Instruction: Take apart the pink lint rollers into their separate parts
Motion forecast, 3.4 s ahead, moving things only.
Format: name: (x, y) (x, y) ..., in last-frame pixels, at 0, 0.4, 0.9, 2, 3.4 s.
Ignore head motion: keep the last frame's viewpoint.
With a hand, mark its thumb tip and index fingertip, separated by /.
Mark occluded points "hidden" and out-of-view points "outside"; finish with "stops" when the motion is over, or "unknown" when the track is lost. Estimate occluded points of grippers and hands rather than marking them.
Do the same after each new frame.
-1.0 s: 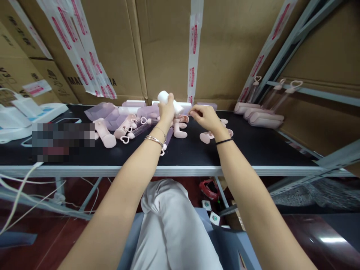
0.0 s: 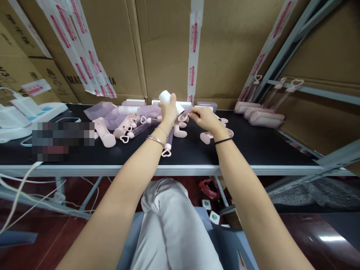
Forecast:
white adhesive roll: (172, 103) (194, 114) (204, 117) stops
pink roller frame: (179, 129) (179, 129) hidden (180, 103) (185, 111)
left hand: (174, 92)/(169, 98) (181, 110)/(184, 113) unknown
right hand: (191, 114)/(189, 118) (196, 115)/(197, 112) (199, 106)/(193, 108) (190, 105)/(186, 110) (190, 117)/(189, 120)

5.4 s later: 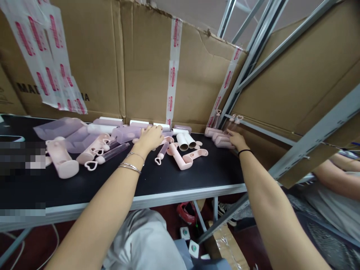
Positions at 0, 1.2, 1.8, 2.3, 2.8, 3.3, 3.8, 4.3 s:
pink lint roller frame with heart handle: hidden (177, 126) (185, 120) (181, 123) (183, 123) (160, 112) (166, 111) (161, 132)
translucent purple roller cover: hidden (173, 127) (162, 120) (148, 128) (126, 137) stops
white adhesive roll: hidden hidden hidden (176, 123) (175, 122) (152, 114) (175, 113) (165, 126)
left hand: (162, 135)/(162, 130) (174, 136)/(173, 118) (159, 129)/(159, 112) (155, 141)/(157, 129) (173, 116)/(174, 124) (158, 110)/(154, 110) (163, 111)/(156, 102) (158, 110)/(157, 105)

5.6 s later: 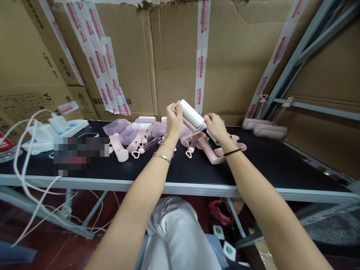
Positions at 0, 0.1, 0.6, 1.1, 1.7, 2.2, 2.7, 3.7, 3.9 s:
pink lint roller frame with heart handle: (186, 122) (186, 116) (207, 110) (213, 109) (195, 114) (211, 104) (212, 114) hidden hidden
white adhesive roll: (192, 114) (193, 115) (215, 113) (216, 116) (200, 120) (213, 113) (207, 110) (201, 124) (198, 121)
left hand: (179, 103)/(177, 103) (185, 105)/(180, 103) (208, 119)/(200, 102) (214, 130)/(209, 110) (197, 109)/(200, 100) (212, 126)/(207, 104) (206, 125)/(204, 106) (204, 132)/(204, 119) (201, 130)/(201, 117)
right hand: (204, 115)/(203, 119) (200, 113)/(199, 112) (210, 105)/(206, 103) (221, 102)/(213, 104) (188, 124)/(195, 111) (222, 102)/(218, 95) (224, 101)/(215, 94) (213, 126)/(206, 125) (210, 124)/(206, 123)

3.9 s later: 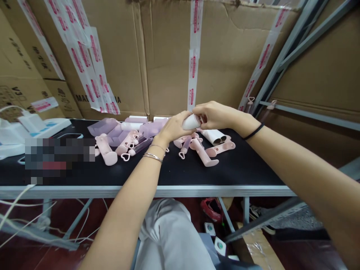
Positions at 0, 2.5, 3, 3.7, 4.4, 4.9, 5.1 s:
pink roller frame: (202, 154) (202, 154) (207, 144) (209, 149) stops
white adhesive roll: (191, 122) (183, 120) (182, 119) (185, 121) (176, 121) (171, 121) (168, 121)
left hand: (194, 131)/(194, 118) (186, 125)/(179, 118) (187, 126)/(179, 118) (187, 127)/(185, 117) unknown
right hand: (203, 125)/(199, 124) (205, 149)/(205, 146) (207, 128)/(207, 124) (194, 121)/(191, 125) (182, 131)/(178, 130) (185, 128)/(181, 129) (182, 130)/(179, 130)

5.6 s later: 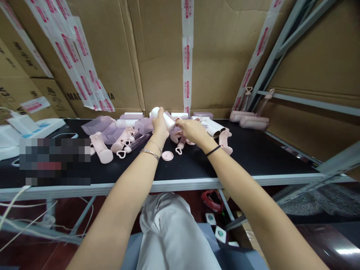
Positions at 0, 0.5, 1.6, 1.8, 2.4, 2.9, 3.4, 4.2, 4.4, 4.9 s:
pink lint roller frame with heart handle: hidden hidden (198, 107) (185, 113) (176, 110) (179, 115) (188, 117) (193, 126) stops
white adhesive roll: (164, 118) (158, 117) (171, 138) (174, 142) stops
pink lint roller with heart handle: (254, 123) (254, 123) (254, 123) (254, 123) (254, 123) (254, 123) (254, 123) (254, 123) (254, 123) (247, 122)
left hand: (162, 107)/(163, 113) (158, 109)/(152, 112) (176, 118)/(169, 100) (184, 119)/(183, 107) (173, 115)/(176, 113) (175, 120)/(176, 115) (169, 116)/(168, 106) (187, 123)/(186, 120) (189, 122)/(188, 120) (187, 119)/(186, 119)
right hand: (181, 126)/(176, 126) (182, 125)/(178, 125) (198, 104)/(196, 110) (186, 112)/(185, 113) (180, 117)/(182, 121) (184, 124)/(183, 124) (193, 122)/(190, 121) (246, 81)/(236, 80) (263, 97)/(256, 98) (254, 117)/(250, 111)

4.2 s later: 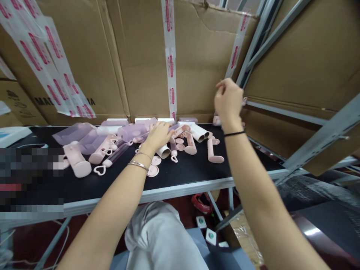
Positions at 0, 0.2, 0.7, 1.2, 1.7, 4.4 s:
pink lint roller with heart handle: (231, 129) (231, 129) (226, 128) (160, 109) (174, 113) (164, 117)
translucent purple roller cover: hidden hidden hidden (158, 114) (168, 116) hidden
left hand: (173, 130)/(172, 127) (174, 129)/(174, 127) (172, 126)/(172, 126) (175, 121)/(157, 105) (172, 122)/(168, 107) (155, 121)/(157, 116)
right hand: (222, 92)/(214, 91) (237, 106)/(232, 107) (233, 123)/(229, 117) (174, 102)/(172, 95) (186, 104)/(189, 96) (165, 118)/(168, 113)

